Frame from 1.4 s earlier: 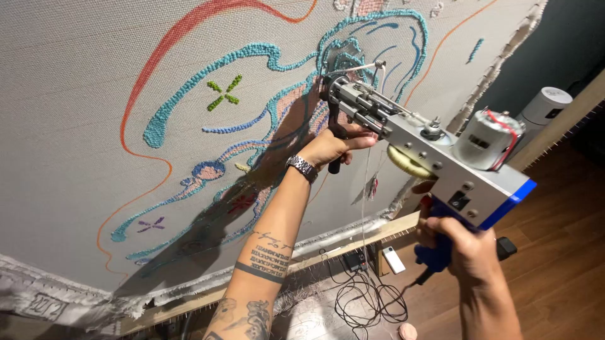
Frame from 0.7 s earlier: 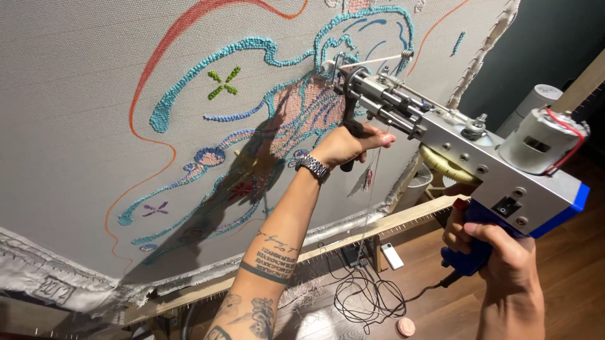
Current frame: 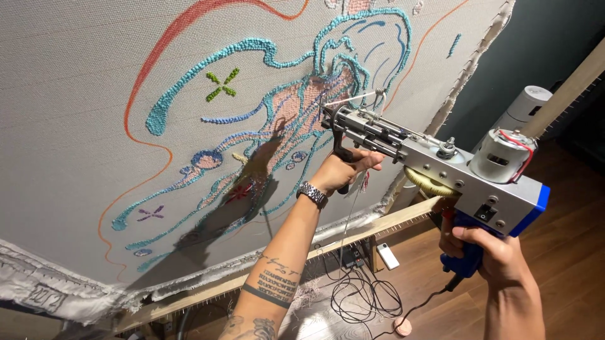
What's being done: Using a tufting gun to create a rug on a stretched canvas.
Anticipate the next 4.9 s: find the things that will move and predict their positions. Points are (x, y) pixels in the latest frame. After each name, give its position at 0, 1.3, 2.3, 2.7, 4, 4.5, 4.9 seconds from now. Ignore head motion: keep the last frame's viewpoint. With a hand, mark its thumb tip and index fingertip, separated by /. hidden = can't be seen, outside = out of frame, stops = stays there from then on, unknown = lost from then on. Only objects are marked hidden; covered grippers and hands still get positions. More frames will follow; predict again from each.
silver and blue tufting gun: (449, 170) (446, 167) (418, 150) (405, 144) (450, 156) (489, 173) (515, 180)
left hand: (378, 157)/(381, 159) (376, 149)/(378, 153) (365, 130)/(360, 133) (355, 124)/(351, 129) (382, 141)/(389, 137) (404, 150)/(402, 150) (316, 91)/(338, 92)
right hand: (457, 233)/(441, 209) (452, 228)/(441, 208) (412, 200)/(409, 197) (397, 194)/(399, 194) (461, 220)/(451, 197) (499, 248)/(485, 207) (521, 262)/(501, 220)

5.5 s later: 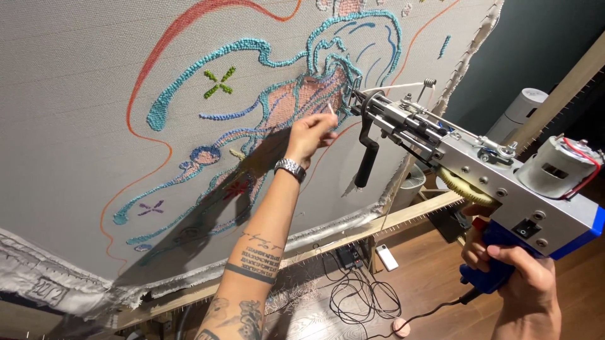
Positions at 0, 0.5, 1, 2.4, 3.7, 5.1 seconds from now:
silver and blue tufting gun: (487, 175) (456, 181) (437, 194) (452, 218) (309, 249) (371, 213)
left hand: (332, 121)/(335, 119) (375, 172)/(383, 167) (361, 186)/(359, 190) (378, 224)/(382, 212) (268, 265)/(268, 272) (312, 229)/(317, 228)
right hand: (497, 252)/(481, 209) (483, 248)/(451, 214) (456, 245)/(447, 235) (490, 275)/(468, 255) (460, 191)/(455, 195) (416, 256)/(412, 252)

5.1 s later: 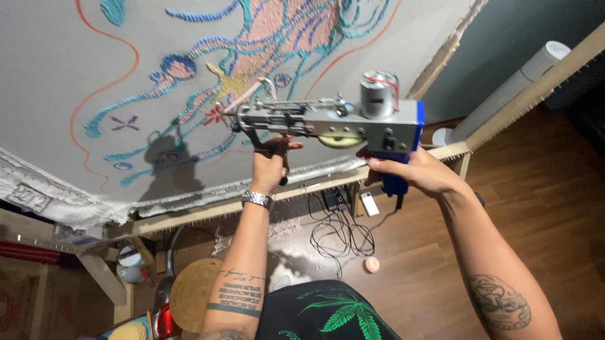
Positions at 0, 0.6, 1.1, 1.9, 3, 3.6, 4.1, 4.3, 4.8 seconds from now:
silver and blue tufting gun: (340, 125) (398, 100) (413, 84) (407, 82) (366, 74) (373, 68) (404, 67) (409, 77) (428, 78)
left hand: (283, 141)/(288, 141) (327, 98)/(328, 95) (349, 61)/(350, 59) (345, 60)/(345, 60) (330, 51)/(330, 47) (329, 44)/(329, 41) (338, 51)/(349, 65) (339, 54)/(352, 67) (353, 47)/(362, 60)
right hand: (373, 164)/(371, 163) (399, 143)/(401, 149) (397, 122)/(400, 118) (388, 119)/(391, 114) (339, 102)/(336, 101) (345, 104)/(350, 99) (385, 122)/(393, 116) (390, 129)/(398, 126) (405, 132)/(405, 111)

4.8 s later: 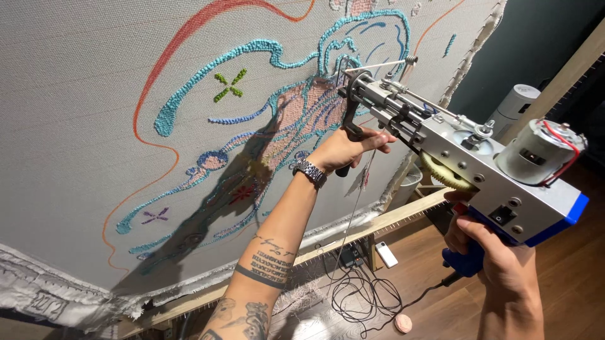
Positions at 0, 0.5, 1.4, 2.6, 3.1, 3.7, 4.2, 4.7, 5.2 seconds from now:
silver and blue tufting gun: (468, 165) (461, 167) (431, 150) (405, 142) (430, 145) (461, 157) (432, 148) (419, 143) (406, 139)
left hand: (386, 137)/(390, 142) (384, 151)/(379, 157) (375, 141)/(369, 147) (359, 121)/(355, 123) (369, 130)/(369, 135) (381, 134)/(387, 141) (369, 134)/(375, 142) (366, 128)/(363, 131) (362, 122)/(360, 125)
right hand: (463, 221)/(454, 197) (458, 218)/(452, 202) (431, 200)/(433, 192) (405, 189)/(405, 175) (433, 193)/(434, 186) (461, 211)/(453, 190) (434, 200)/(431, 188) (423, 193)/(422, 172) (405, 185)/(404, 192)

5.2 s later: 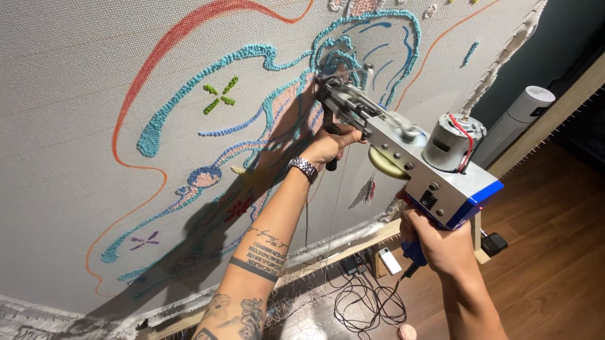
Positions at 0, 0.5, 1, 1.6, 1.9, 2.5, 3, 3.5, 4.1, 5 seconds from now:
silver and blue tufting gun: (409, 159) (413, 160) (459, 175) (495, 195) (512, 203) (509, 204) (505, 212) (499, 214) (491, 212) (495, 216)
left hand: (363, 137)/(360, 139) (362, 134)/(362, 133) (379, 152)/(388, 155) (400, 158)/(402, 154) (323, 110)/(311, 100) (331, 131)/(325, 127) (317, 94)/(316, 91) (319, 93)/(319, 87) (321, 107)/(317, 104) (318, 106)/(314, 102)
right hand: (407, 213)/(406, 222) (407, 207)/(408, 214) (462, 236)/(462, 230) (490, 258)/(482, 239) (508, 268)/(497, 244) (505, 272)/(498, 262) (503, 281)/(497, 256) (498, 284)/(492, 251) (493, 279)/(489, 253) (496, 285)/(484, 256)

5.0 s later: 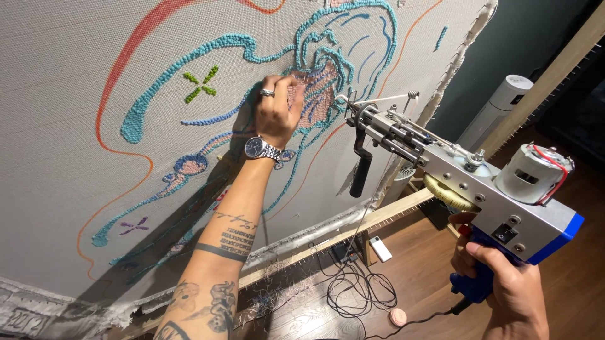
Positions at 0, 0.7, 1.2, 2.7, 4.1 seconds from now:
silver and blue tufting gun: (470, 183) (456, 178) (458, 179) (424, 196) (424, 217)
left hand: (300, 86)/(296, 82) (287, 113)/(285, 109) (296, 85)/(290, 79) (351, 178)/(354, 179) (345, 201)/(354, 209)
right hand: (472, 248)/(461, 222) (460, 242)/(447, 215) (458, 243)/(449, 214) (435, 246)/(431, 232) (436, 267)/(421, 251)

